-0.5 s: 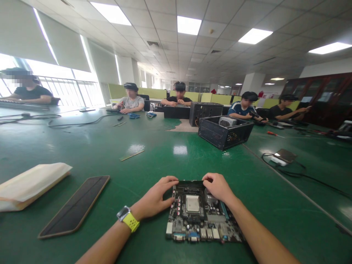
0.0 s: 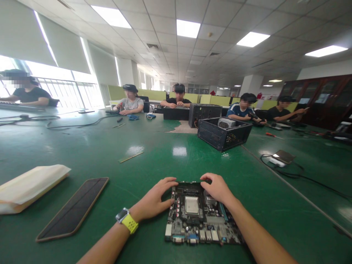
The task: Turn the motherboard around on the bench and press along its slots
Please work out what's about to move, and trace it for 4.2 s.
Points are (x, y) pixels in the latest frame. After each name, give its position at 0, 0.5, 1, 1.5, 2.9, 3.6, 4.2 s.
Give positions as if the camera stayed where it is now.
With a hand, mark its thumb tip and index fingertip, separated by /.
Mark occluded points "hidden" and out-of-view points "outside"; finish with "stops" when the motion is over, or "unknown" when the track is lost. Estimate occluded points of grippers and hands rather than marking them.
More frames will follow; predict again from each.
black computer motherboard: (202, 214) (206, 211) (218, 193) (238, 174) (203, 214) (220, 188) (215, 193)
left hand: (174, 200)/(180, 184) (171, 190)/(173, 178) (166, 186)/(168, 178) (167, 187)/(170, 182) (174, 202)/(178, 193) (169, 192)/(172, 191) (172, 191)/(175, 190)
right hand: (204, 182)/(201, 180) (162, 242)/(172, 229) (191, 203)/(190, 201) (218, 180)/(218, 182) (190, 189)/(190, 189) (193, 192)/(197, 194) (191, 221)/(193, 223)

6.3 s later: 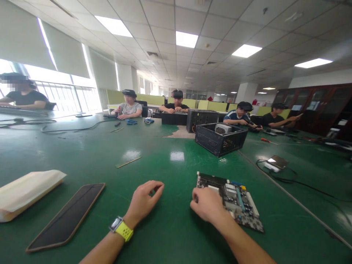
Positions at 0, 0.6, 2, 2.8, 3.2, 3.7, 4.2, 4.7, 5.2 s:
black computer motherboard: (227, 201) (213, 209) (199, 219) (226, 173) (211, 205) (198, 227) (197, 226) (199, 222) (229, 174)
left hand: (164, 188)/(164, 188) (168, 193)/(170, 193) (171, 198)/(174, 189) (167, 193)/(169, 189) (170, 197)/(173, 193) (171, 203)/(171, 204) (169, 198)/(169, 202) (163, 186)/(163, 191) (163, 188)/(163, 192)
right hand: (196, 202)/(196, 202) (184, 228)/(181, 231) (190, 198)/(191, 201) (216, 183)/(218, 186) (185, 217)/(191, 228) (195, 192)/(193, 192) (194, 191)/(194, 196) outside/(168, 257) (215, 180)/(217, 183)

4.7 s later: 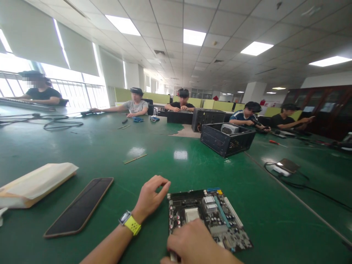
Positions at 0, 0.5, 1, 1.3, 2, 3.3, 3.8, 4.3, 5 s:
black computer motherboard: (206, 221) (236, 175) (205, 217) (203, 219) (204, 220) (230, 179) (202, 224) stops
left hand: (169, 184)/(169, 188) (170, 185)/(170, 189) (174, 194)/(176, 194) (175, 198)/(177, 196) (175, 198)/(178, 196) (173, 191)/(175, 193) (173, 194)/(175, 195) (174, 198)/(175, 199) (175, 197)/(178, 196)
right hand: outside/(174, 253) (221, 180)/(223, 184) (188, 217)/(182, 214) (201, 189)/(198, 185) (202, 188)/(198, 186) (211, 187)/(215, 191) (194, 196)/(192, 199) (198, 191)/(196, 196) (201, 191)/(199, 197)

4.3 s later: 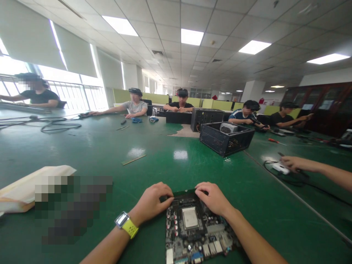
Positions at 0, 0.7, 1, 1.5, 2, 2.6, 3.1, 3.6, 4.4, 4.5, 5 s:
black computer motherboard: (201, 225) (202, 225) (202, 225) (201, 225) (201, 225) (202, 225) (203, 224) (205, 218) (232, 191) (216, 206) (201, 223)
left hand: (173, 199)/(174, 200) (173, 198)/(177, 197) (173, 196)/(176, 197) (174, 194)/(177, 196) (174, 192)/(177, 196) (172, 190)/(176, 195) (165, 183)/(169, 187) (167, 184)/(168, 190) (170, 187)/(170, 193) (172, 190)/(172, 193) (169, 202)/(173, 190)
right hand: (197, 191)/(195, 196) (199, 191)/(198, 197) (199, 191)/(198, 198) (200, 190)/(198, 196) (200, 189)/(201, 199) (199, 190)/(198, 197) (168, 226)/(182, 227) (164, 242)/(176, 237) (204, 198)/(210, 205) (191, 216)/(193, 226) (198, 191)/(194, 186)

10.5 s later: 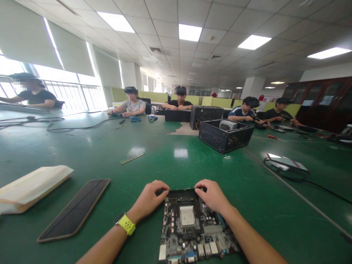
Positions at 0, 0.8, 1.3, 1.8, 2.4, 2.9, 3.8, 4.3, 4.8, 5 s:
black computer motherboard: (199, 224) (198, 224) (199, 224) (201, 222) (236, 176) (199, 220) stops
left hand: (169, 191)/(170, 193) (169, 191)/(172, 192) (166, 186)/(169, 188) (163, 183)/(167, 183) (164, 184)/(167, 184) (172, 195)/(175, 196) (168, 193)/(172, 191) (169, 192)/(173, 189) (167, 191)/(172, 186) (169, 193)/(173, 189)
right hand: (197, 190)/(194, 191) (198, 189)/(195, 190) (192, 192)/(190, 190) outside/(164, 252) (217, 181)/(218, 183) (188, 203)/(183, 202) (196, 184)/(193, 185) stops

